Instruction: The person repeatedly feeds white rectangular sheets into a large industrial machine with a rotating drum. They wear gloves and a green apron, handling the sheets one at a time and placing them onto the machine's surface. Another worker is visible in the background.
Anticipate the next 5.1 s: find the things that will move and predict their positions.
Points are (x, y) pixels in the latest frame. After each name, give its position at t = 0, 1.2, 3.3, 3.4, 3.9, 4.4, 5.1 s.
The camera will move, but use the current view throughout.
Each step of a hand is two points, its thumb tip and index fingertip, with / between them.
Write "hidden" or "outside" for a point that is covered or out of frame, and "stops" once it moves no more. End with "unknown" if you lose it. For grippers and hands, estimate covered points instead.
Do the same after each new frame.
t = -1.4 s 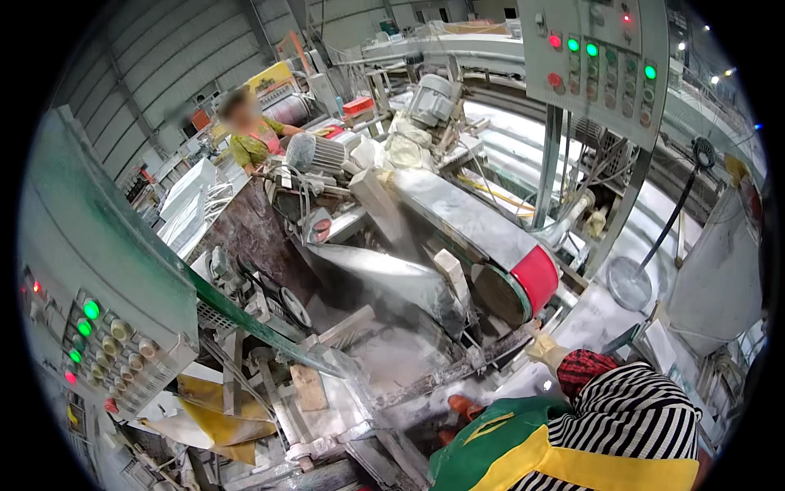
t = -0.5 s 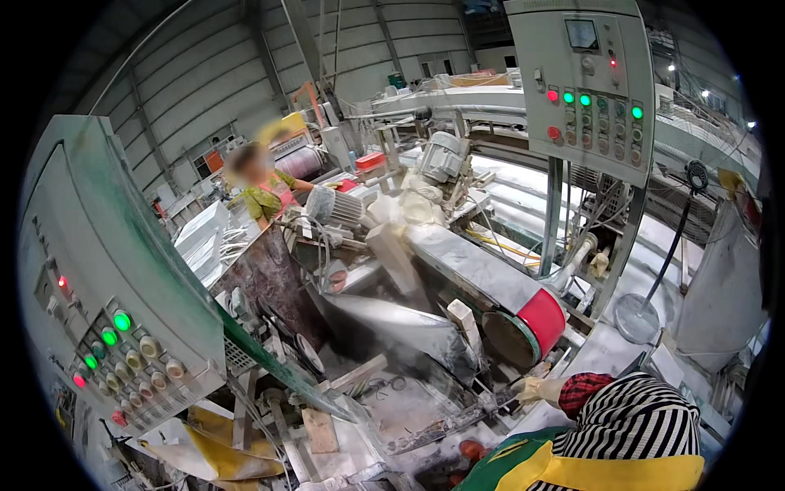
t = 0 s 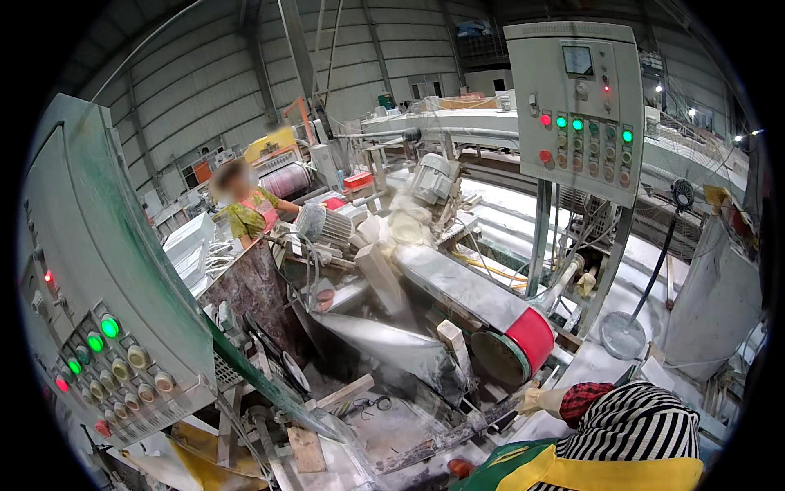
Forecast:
white rectangular tile: hidden (414, 443) (504, 310) stops
left hand: outside (425, 465)/(387, 457) outside outside outside outside outside
right hand: (518, 410)/(511, 401) (413, 459)/(402, 447) (514, 415)/(511, 403) (502, 418)/(499, 404) (505, 428)/(501, 415) (481, 430)/(476, 421) (474, 431)/(467, 417)

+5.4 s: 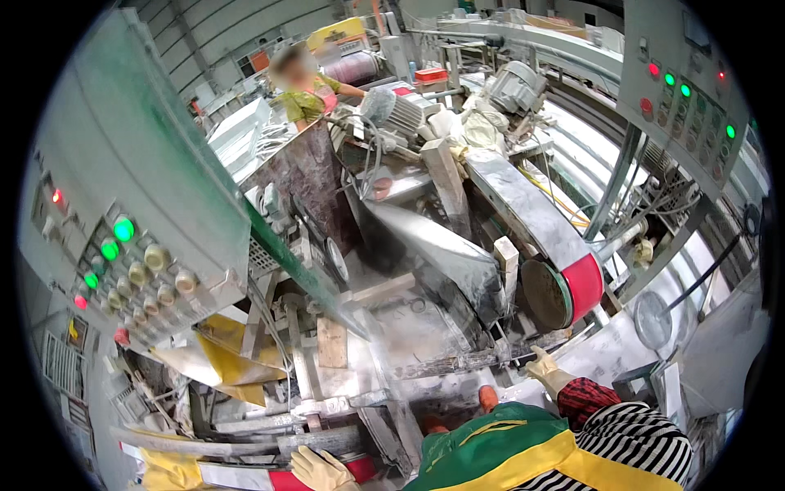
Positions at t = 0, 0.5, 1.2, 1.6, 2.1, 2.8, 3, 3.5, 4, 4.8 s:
white rectangular tile: (251, 479) (251, 479) (251, 479) (256, 479) (267, 483) (344, 432) (436, 359) (580, 269) (575, 258) (577, 247)
left hand: (318, 454)/(300, 451) (327, 455)/(304, 450) (339, 455)/(318, 451) (269, 461)/(244, 469) (271, 472)/(256, 475) (351, 434)/(332, 420) (430, 382)/(421, 356) (324, 440)/(304, 425) (302, 471)/(288, 465) (268, 460)/(255, 460)
right hand: (523, 364)/(525, 350) (534, 370)/(534, 354) (502, 367)/(498, 346) (539, 368)/(540, 354) (523, 362)/(520, 349) (480, 371)/(474, 358) (435, 370)/(428, 353) (552, 285)/(574, 275) (551, 271)/(556, 268) (558, 374)/(562, 364)

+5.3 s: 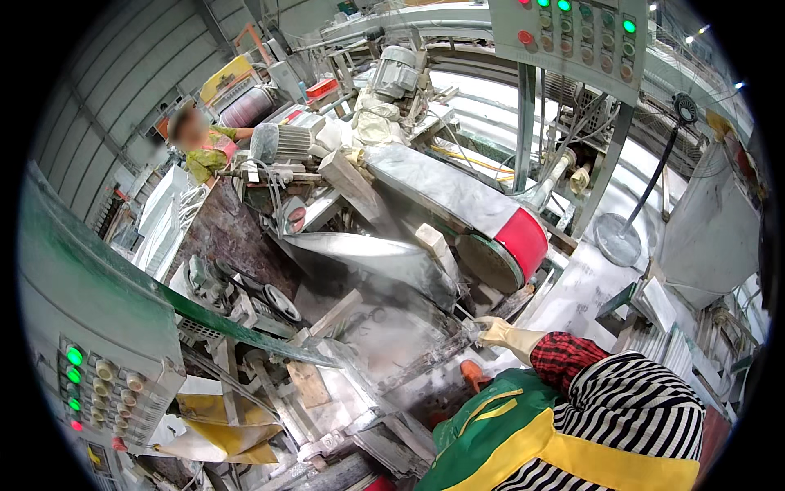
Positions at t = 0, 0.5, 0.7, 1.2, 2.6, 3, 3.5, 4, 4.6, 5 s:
white rectangular tile: hidden hidden hidden hidden hidden hidden hidden (430, 309) (508, 210) (506, 214)
left hand: outside outside outside outside outside outside (344, 485)/(323, 486) (433, 391)/(412, 361) outside outside
right hand: (478, 335)/(472, 323) (514, 339)/(513, 328) (511, 343)/(507, 332) (504, 345)/(499, 335) (505, 348)/(501, 336) (505, 341)/(501, 331) (447, 375)/(436, 365) (423, 320)/(422, 295) (503, 224)/(515, 210) (501, 234)/(510, 221)

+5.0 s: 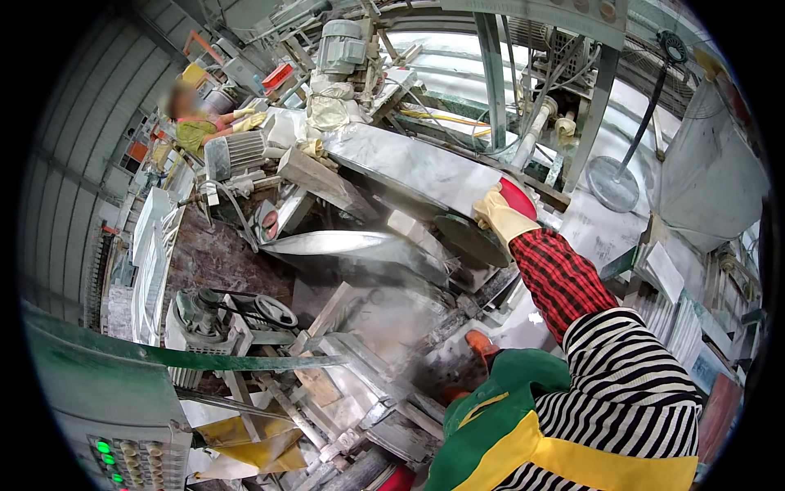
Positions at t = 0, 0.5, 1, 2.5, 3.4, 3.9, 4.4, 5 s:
white rectangular tile: hidden hidden hidden hidden hidden (361, 410) (477, 210) (481, 193)
left hand: outside outside outside outside outside (387, 416)/(350, 412) (380, 439)/(356, 431) (353, 476)/(338, 477)
right hand: (478, 206)/(487, 189) (516, 268)/(517, 248) (495, 309)/(489, 292) (499, 331)/(495, 317) (490, 336)/(480, 324) (394, 392)/(382, 383) (470, 227)/(488, 199) (480, 204)/(498, 187)

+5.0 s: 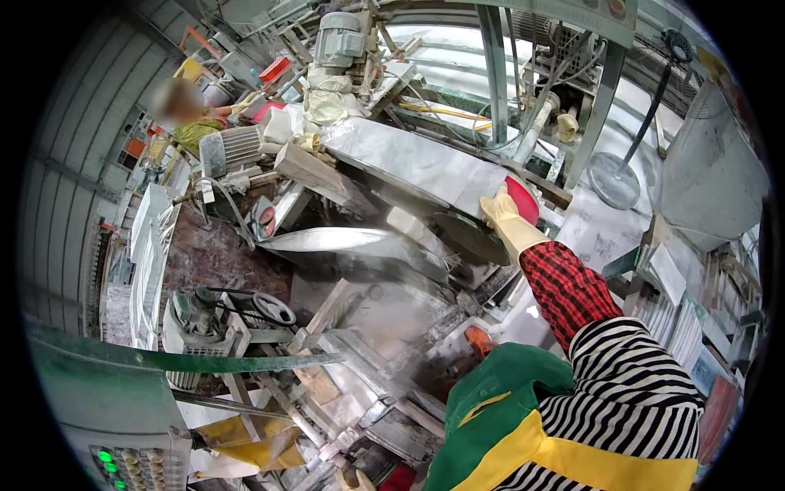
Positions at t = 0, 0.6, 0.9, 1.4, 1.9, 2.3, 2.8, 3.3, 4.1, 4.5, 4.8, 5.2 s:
white rectangular tile: (482, 190) (461, 192) stops
white rectangular tile: hidden hidden hidden outside outside outside outside outside (348, 482) (360, 444) (367, 418) (442, 278)
left hand: (353, 477)/(338, 477) outside outside outside outside outside outside outside outside outside (387, 424)/(357, 415) (459, 363)/(443, 335)
right hand: (480, 201)/(498, 184) (512, 277)/(512, 258) (528, 314)/(523, 301) (487, 329)/(480, 318) (511, 320)/(502, 310) (506, 326)/(497, 316) (506, 326)/(499, 314) (505, 328)/(498, 315) (500, 318)/(491, 309) (469, 347)/(460, 337) (408, 382)/(399, 378) (449, 279)/(451, 253)

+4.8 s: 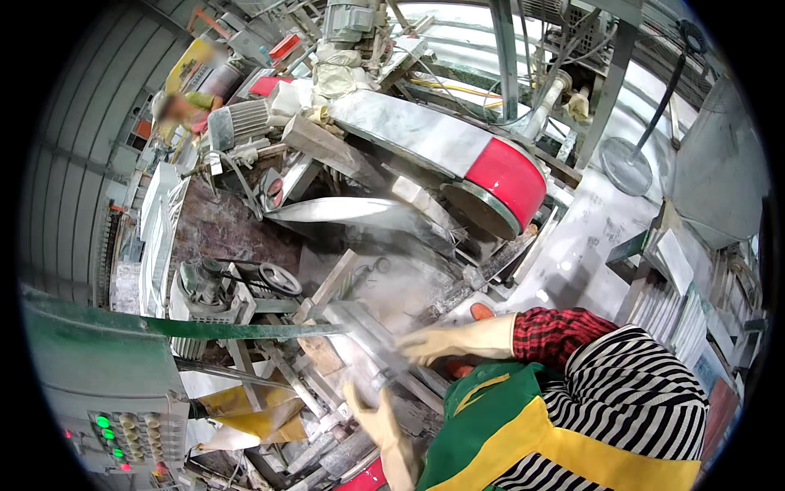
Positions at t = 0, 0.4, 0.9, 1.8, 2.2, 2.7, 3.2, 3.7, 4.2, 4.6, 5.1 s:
white rectangular tile: (367, 384) (448, 244) (489, 162) (481, 155) stops
left hand: (386, 391)/(357, 381) (461, 332)/(446, 302) (380, 408)/(360, 398) (316, 455)/(304, 453) (332, 469)/(325, 472) (334, 468)/(332, 471) (335, 466)/(333, 470) (334, 466)/(334, 471) (324, 471)/(310, 483) (324, 479)/(314, 489) (345, 469)/(334, 475)
right hand: (410, 350)/(401, 346) (456, 246)/(460, 221) (494, 168)/(510, 150) (510, 276)/(507, 263) (526, 281)/(520, 268) (491, 302)/(482, 294) (529, 294)/(519, 284) (516, 295)/(505, 284) (517, 299)/(507, 289) (508, 292)/(501, 278) (497, 309)/(492, 297)

